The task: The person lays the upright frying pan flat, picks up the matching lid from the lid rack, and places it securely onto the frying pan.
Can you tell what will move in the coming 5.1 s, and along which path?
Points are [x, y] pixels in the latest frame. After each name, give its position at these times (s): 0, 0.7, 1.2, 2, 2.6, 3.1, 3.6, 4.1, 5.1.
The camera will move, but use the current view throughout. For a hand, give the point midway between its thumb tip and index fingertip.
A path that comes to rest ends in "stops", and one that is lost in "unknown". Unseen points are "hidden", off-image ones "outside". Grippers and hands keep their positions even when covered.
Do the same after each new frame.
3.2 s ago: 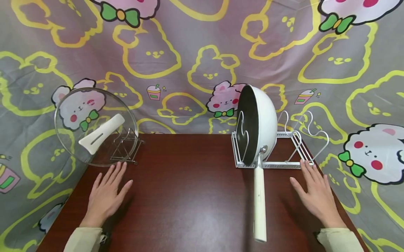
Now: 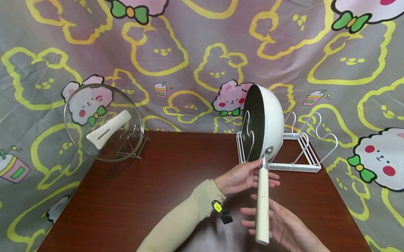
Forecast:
white frying pan: [263, 127] [263, 127] [262, 126] [263, 127] [263, 127] [263, 127] [264, 125] [265, 122] [268, 119]
left hand: [270, 165] [273, 172] [273, 173] [272, 173] [272, 175] [272, 175] [274, 174] [275, 173] [278, 172]
right hand: [262, 201] [256, 207] [255, 209] [256, 211] [257, 213] [258, 211] [258, 211] [259, 213] [261, 213]

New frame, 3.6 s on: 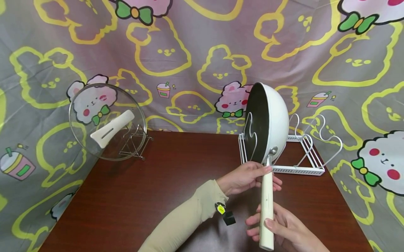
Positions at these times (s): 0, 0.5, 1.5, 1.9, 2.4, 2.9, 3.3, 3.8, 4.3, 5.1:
white frying pan: [267, 127] [268, 124] [271, 120] [272, 118] [273, 116] [274, 114] [275, 111] [277, 108] [278, 105] [282, 100]
left hand: [277, 176] [278, 175] [281, 173] [282, 173] [283, 171] [284, 170] [286, 168] [288, 167] [289, 165] [292, 164]
right hand: [260, 213] [261, 214] [264, 214] [264, 215] [265, 215] [267, 215] [269, 216] [269, 214] [271, 215] [273, 214]

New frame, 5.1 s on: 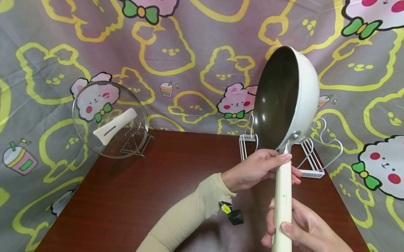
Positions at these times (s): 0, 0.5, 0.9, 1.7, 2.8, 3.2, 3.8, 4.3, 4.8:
white frying pan: [285, 102] [288, 99] [291, 96] [295, 94] [283, 97] [278, 98] [273, 99] [268, 101] [258, 104]
left hand: [295, 165] [296, 164] [298, 164] [300, 164] [291, 164] [290, 166] [286, 166] [284, 168] [280, 168]
right hand: [275, 215] [276, 215] [279, 218] [284, 221] [280, 218] [280, 220] [279, 221] stops

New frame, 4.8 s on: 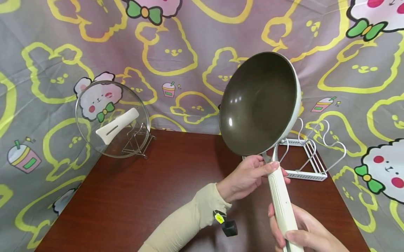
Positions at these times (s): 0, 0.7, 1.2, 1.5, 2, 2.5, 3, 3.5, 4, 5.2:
white frying pan: [260, 106] [252, 109] [246, 110] [243, 110] [238, 111] [235, 113] [231, 116] [227, 118] [222, 120] [217, 126]
left hand: [282, 170] [279, 169] [275, 169] [275, 169] [270, 167] [267, 166] [267, 165] [264, 166] [260, 165] [255, 166]
right hand: [278, 225] [279, 224] [278, 223] [276, 221] [272, 214] [273, 211] [274, 209] [273, 208] [272, 206] [269, 206]

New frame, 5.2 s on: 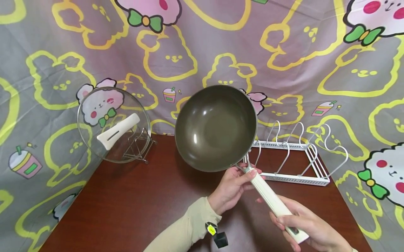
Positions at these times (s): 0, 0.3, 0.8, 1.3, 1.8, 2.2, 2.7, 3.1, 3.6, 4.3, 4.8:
white frying pan: [217, 130] [215, 131] [215, 133] [214, 134] [213, 136] [212, 138] [212, 140] [211, 141] stops
left hand: [256, 170] [255, 171] [254, 172] [253, 172] [251, 172] [250, 173] stops

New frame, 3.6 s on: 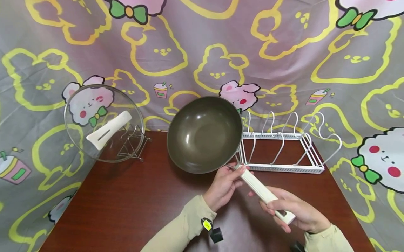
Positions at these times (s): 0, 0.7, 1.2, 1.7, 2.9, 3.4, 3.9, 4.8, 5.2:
white frying pan: [205, 137] [205, 138] [205, 139] [205, 141] [206, 146] stops

